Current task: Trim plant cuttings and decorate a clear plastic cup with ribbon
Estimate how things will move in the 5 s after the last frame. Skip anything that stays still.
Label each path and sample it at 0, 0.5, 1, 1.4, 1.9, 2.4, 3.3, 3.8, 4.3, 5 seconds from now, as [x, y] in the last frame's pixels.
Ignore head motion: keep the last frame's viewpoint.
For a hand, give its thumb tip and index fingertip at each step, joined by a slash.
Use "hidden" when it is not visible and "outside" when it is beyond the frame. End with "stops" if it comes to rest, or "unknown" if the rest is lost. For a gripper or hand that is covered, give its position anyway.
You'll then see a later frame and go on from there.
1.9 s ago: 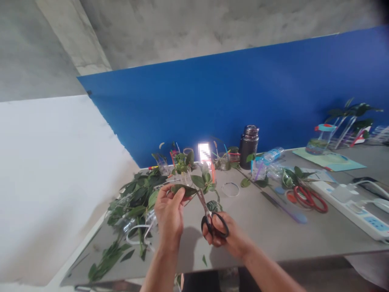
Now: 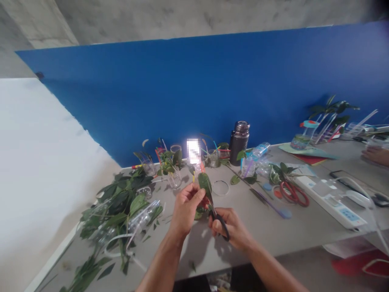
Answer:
black-handled scissors: [216, 214] [215, 213] [214, 213] [214, 213] [220, 216] [221, 219] [220, 215] [219, 216] [228, 216] [223, 220]
broad green leaf: [205, 183] [205, 181] [206, 185] [205, 184] [206, 187] [211, 190] [212, 189] [212, 190] [216, 189] [210, 188]
left hand: [208, 190]/[204, 196] [208, 189]/[204, 197] [208, 191]/[204, 199] [207, 191]/[204, 199] [206, 191]/[205, 198] [210, 195]/[207, 205] [215, 202]/[210, 205] [216, 203]/[210, 208] [212, 192]/[215, 194] [209, 188]/[206, 193]
right hand: [214, 221]/[211, 230] [209, 220]/[213, 231] [206, 220]/[213, 232] [206, 220]/[214, 233] [222, 225]/[215, 236] [219, 228]/[219, 238] [211, 223]/[220, 231] [209, 223]/[221, 231] [237, 221]/[228, 239] [227, 230]/[218, 241]

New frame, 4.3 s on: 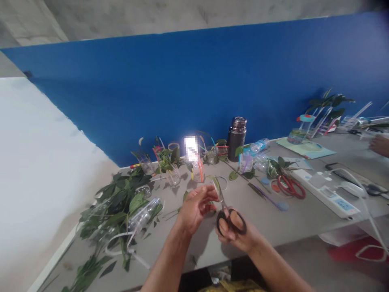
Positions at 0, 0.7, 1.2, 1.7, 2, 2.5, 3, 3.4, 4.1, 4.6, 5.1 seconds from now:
black-handled scissors: [226, 211] [222, 215] [220, 217] [219, 217] [223, 217] [223, 216] [224, 214] [225, 214] [224, 214] [230, 185] [211, 145]
broad green leaf: [214, 185] [209, 184] [208, 186] [208, 184] [204, 184] [211, 186] [212, 184] [212, 185] [207, 183] [217, 185] [204, 156]
left hand: [210, 188]/[213, 190] [207, 184]/[204, 190] [207, 185]/[205, 190] [206, 183]/[204, 189] [205, 184]/[204, 188] [211, 185]/[206, 194] [218, 196]/[215, 200] [219, 205]/[218, 206] [212, 187]/[208, 191] [216, 196]/[216, 195] [195, 182]/[195, 185]
right hand: [235, 216]/[227, 233] [225, 224]/[218, 236] [214, 225]/[221, 237] [213, 226]/[220, 238] [222, 229]/[222, 238] [219, 226]/[222, 235] [214, 221]/[228, 229] [214, 221]/[228, 230] [216, 222]/[225, 227] [216, 188]/[218, 188] [202, 150]/[207, 151]

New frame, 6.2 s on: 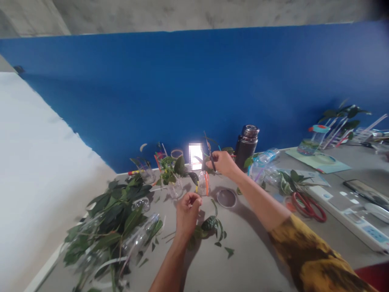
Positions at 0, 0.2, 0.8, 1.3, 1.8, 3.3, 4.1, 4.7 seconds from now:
black-handled scissors: [211, 157] [211, 157] [207, 158] [206, 157] [208, 162] [231, 239] [269, 183] [282, 175]
left hand: [200, 200]/[200, 202] [200, 200]/[200, 202] [199, 200]/[200, 201] [199, 199]/[199, 201] [199, 199]/[199, 201] [248, 253]/[238, 229] [237, 244]/[234, 244] [237, 206]/[236, 211]
right hand: [209, 165]/[212, 164] [209, 165]/[213, 165] [206, 164]/[211, 163] [206, 164]/[210, 163] [205, 168]/[210, 167] [241, 260]/[243, 260] [265, 189]/[264, 187] [271, 185]/[269, 181]

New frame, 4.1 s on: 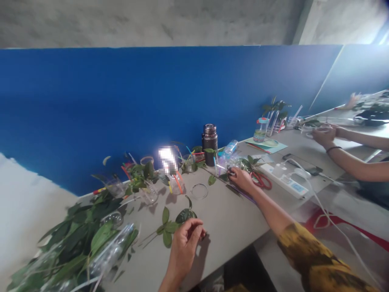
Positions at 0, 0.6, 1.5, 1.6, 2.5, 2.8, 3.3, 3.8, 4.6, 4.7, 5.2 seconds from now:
black-handled scissors: [232, 171] [234, 161] [206, 204] [203, 207] [200, 215] [199, 214] [201, 212] [205, 188] [208, 206] [205, 202] [199, 206]
dark green leaf: hidden [223, 166] [184, 180] [183, 179] [179, 179] [178, 179] [168, 181] [184, 190] [168, 199] [191, 211] [195, 210]
left hand: [203, 225]/[203, 227] [198, 193]/[201, 198] [187, 182]/[183, 179] [185, 182]/[181, 180] [180, 181]/[176, 179] [179, 181]/[176, 179] [170, 182]/[167, 181] [185, 191]/[183, 189] [172, 202]/[170, 202] [193, 210]/[193, 210] [198, 209]/[199, 211]
right hand: [230, 176]/[230, 175] [226, 171]/[227, 168] [205, 211]/[197, 215] [202, 218]/[196, 218] [193, 226]/[197, 231] [190, 225]/[199, 232] [194, 224]/[198, 228] [190, 200]/[193, 198] [213, 213]/[217, 214] [208, 212]/[213, 215] [203, 215]/[201, 215]

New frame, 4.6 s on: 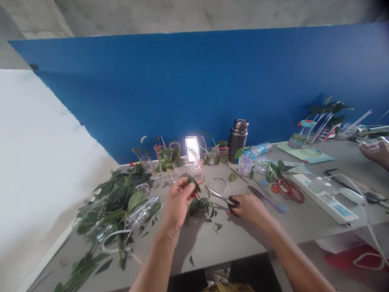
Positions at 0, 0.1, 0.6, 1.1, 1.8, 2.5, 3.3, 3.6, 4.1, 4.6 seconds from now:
black-handled scissors: [226, 200] [224, 195] [217, 197] [228, 200] [231, 201] stops
dark green leaf: [194, 182] [213, 199] [214, 200] [208, 191] [216, 152] [202, 151] [201, 152] [201, 151] [201, 152] [199, 155]
left hand: [198, 186]/[195, 186] [215, 199]/[214, 198] [217, 199]/[218, 202] [210, 194]/[210, 194] [199, 183]/[194, 178] [200, 181]/[188, 168] stops
right hand: [231, 208]/[235, 210] [226, 205]/[230, 209] [221, 207]/[219, 207] [234, 207]/[229, 203] [213, 152]/[217, 155] [198, 146]/[202, 148] [198, 147]/[202, 150] [198, 146]/[201, 148] [197, 147]/[201, 149] [197, 152]/[201, 153]

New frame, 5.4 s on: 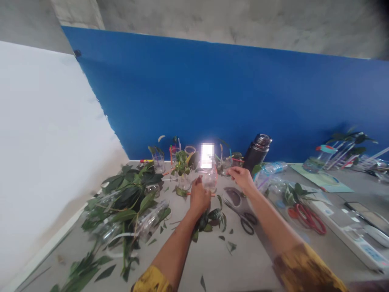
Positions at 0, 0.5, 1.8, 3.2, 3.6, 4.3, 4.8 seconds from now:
orange plastic straw: [202, 196] [209, 197] [208, 182] [208, 186] [209, 189] [209, 186] [211, 184]
left hand: [206, 189]/[202, 177] [196, 194]/[200, 197] [212, 187]/[212, 188] [209, 189]/[210, 192] [209, 187]/[209, 188] [209, 187]/[211, 190] [209, 188]/[204, 176]
right hand: [227, 168]/[226, 172] [217, 195]/[215, 195] [214, 190]/[213, 191] [212, 181]/[211, 174] [210, 181]/[212, 176] [211, 180]/[213, 175] [212, 178]/[215, 176]

